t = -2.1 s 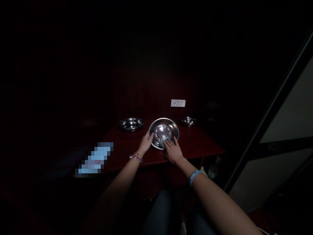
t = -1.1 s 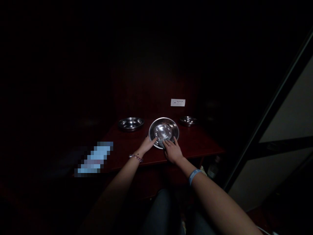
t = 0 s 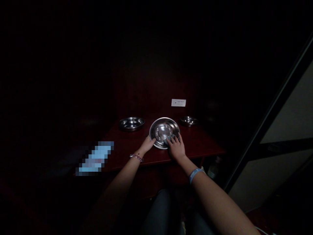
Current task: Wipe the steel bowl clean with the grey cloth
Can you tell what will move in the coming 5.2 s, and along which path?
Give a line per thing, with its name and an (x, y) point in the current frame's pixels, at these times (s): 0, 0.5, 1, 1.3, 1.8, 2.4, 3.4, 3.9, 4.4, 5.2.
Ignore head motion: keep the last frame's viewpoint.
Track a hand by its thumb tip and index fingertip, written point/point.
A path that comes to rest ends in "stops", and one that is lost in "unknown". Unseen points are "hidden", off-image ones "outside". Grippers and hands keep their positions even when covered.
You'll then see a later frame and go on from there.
grey cloth: (171, 140) (171, 140) (171, 140) (171, 140) (170, 140) (163, 144) (168, 142) (166, 142) (164, 142) (167, 142)
left hand: (156, 139)/(157, 133) (156, 139)/(157, 132) (156, 139)/(157, 133) (156, 138)/(157, 133) (156, 138)/(157, 133) (156, 138)/(156, 133) (157, 137)/(156, 131) (160, 138)/(155, 128) stops
right hand: (170, 145)/(167, 139) (170, 146)/(167, 139) (169, 146)/(167, 139) (169, 146)/(167, 139) (169, 146)/(167, 139) (162, 151)/(160, 141) (165, 150)/(165, 141) (163, 150)/(163, 140) (162, 149)/(160, 141) (164, 150)/(164, 141)

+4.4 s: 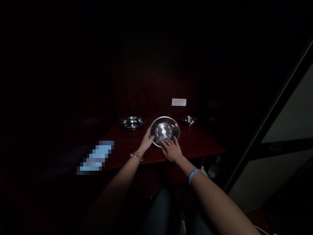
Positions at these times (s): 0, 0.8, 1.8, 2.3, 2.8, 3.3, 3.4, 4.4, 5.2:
grey cloth: (164, 142) (167, 141) (166, 142) (171, 138) (165, 142) (163, 143) (163, 143) (170, 140) (167, 142)
left hand: (155, 136)/(153, 126) (156, 134)/(154, 126) (156, 139)/(158, 130) (156, 139)/(157, 131) (156, 138)/(157, 131) (158, 135)/(155, 128) (159, 136)/(156, 128) (156, 136)/(156, 130) (156, 136)/(156, 131)
right hand: (162, 149)/(160, 140) (165, 149)/(165, 140) (165, 147)/(163, 140) (168, 145)/(167, 138) (162, 149)/(162, 141) (162, 150)/(161, 140) (162, 150)/(161, 140) (168, 147)/(166, 140) (164, 149)/(164, 141)

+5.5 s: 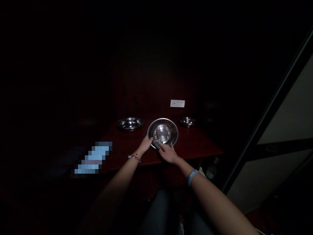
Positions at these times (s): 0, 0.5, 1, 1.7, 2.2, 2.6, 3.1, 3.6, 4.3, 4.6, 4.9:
grey cloth: (157, 144) (167, 142) (172, 139) (165, 144) (165, 143) (165, 143) (165, 144) (162, 144) (161, 145) (162, 144) (168, 142)
left hand: (153, 138)/(154, 132) (154, 138)/(154, 131) (155, 137)/(154, 131) (155, 135)/(153, 129) (159, 138)/(156, 131) (160, 139)/(157, 131) (159, 139)/(157, 132) (157, 139)/(157, 133) (154, 139)/(155, 135) stops
right hand: (159, 150)/(157, 142) (168, 147)/(165, 141) (169, 148)/(167, 140) (162, 151)/(162, 142) (161, 151)/(162, 141) (162, 151)/(162, 141) (161, 152)/(161, 141) (161, 152)/(158, 140) (160, 151)/(157, 141) (163, 150)/(159, 143) (166, 149)/(164, 141)

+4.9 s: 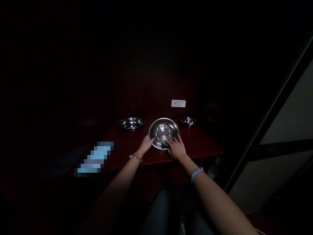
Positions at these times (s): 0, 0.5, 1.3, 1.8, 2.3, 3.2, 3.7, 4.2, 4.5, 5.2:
grey cloth: (169, 142) (172, 139) (160, 144) (161, 145) (171, 138) (170, 143) (163, 144) (163, 143) (162, 143) (172, 139)
right hand: (167, 148)/(166, 141) (170, 145)/(170, 136) (162, 150)/(160, 142) (162, 148)/(159, 144) (174, 137)/(170, 134) (168, 150)/(166, 142) (157, 154)/(161, 140) (157, 152)/(160, 140) (160, 149)/(160, 141) (168, 146)/(169, 139)

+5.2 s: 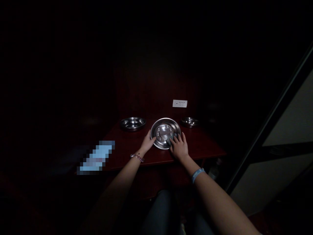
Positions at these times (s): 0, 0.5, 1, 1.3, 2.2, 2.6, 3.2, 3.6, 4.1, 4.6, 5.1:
grey cloth: (173, 140) (168, 143) (164, 145) (163, 144) (174, 137) (171, 140) (160, 143) (172, 141) (172, 141) (171, 142) (169, 143)
left hand: (157, 137)/(156, 129) (158, 135)/(156, 129) (161, 138)/(159, 132) (159, 138)/(156, 130) (156, 138)/(155, 127) (156, 137)/(155, 128) (155, 137)/(156, 131) (155, 136)/(156, 130) (156, 136)/(156, 130) (161, 138)/(156, 129) (163, 143)/(161, 132)
right hand: (170, 146)/(170, 139) (164, 151)/(165, 142) (160, 154)/(161, 141) (159, 153)/(159, 142) (171, 145)/(170, 138) (167, 147)/(167, 141) (162, 151)/(159, 142) (169, 148)/(167, 141) (171, 146)/(167, 141) (171, 147)/(168, 141) (168, 149)/(168, 140)

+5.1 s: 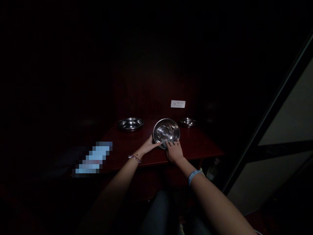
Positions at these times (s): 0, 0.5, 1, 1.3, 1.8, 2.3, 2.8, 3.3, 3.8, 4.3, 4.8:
grey cloth: (167, 144) (163, 144) (165, 144) (171, 140) (170, 140) (161, 144) (172, 138) (171, 139) (169, 143) (165, 144) (160, 145)
left hand: (161, 143)/(159, 133) (157, 138)/(156, 130) (156, 136)/(155, 130) (155, 136)/(155, 131) (155, 136)/(155, 131) (154, 137)/(155, 132) (155, 137)/(155, 132) (155, 137)/(155, 131) (158, 137)/(155, 129) (161, 141)/(158, 132) (158, 138)/(157, 132)
right hand: (166, 150)/(166, 141) (161, 150)/(161, 142) (163, 149)/(162, 143) (167, 146)/(168, 140) (166, 147)/(168, 141) (160, 149)/(159, 141) (169, 147)/(168, 140) (173, 144)/(168, 139) (169, 145)/(166, 142) (169, 147)/(165, 142) (159, 152)/(160, 141)

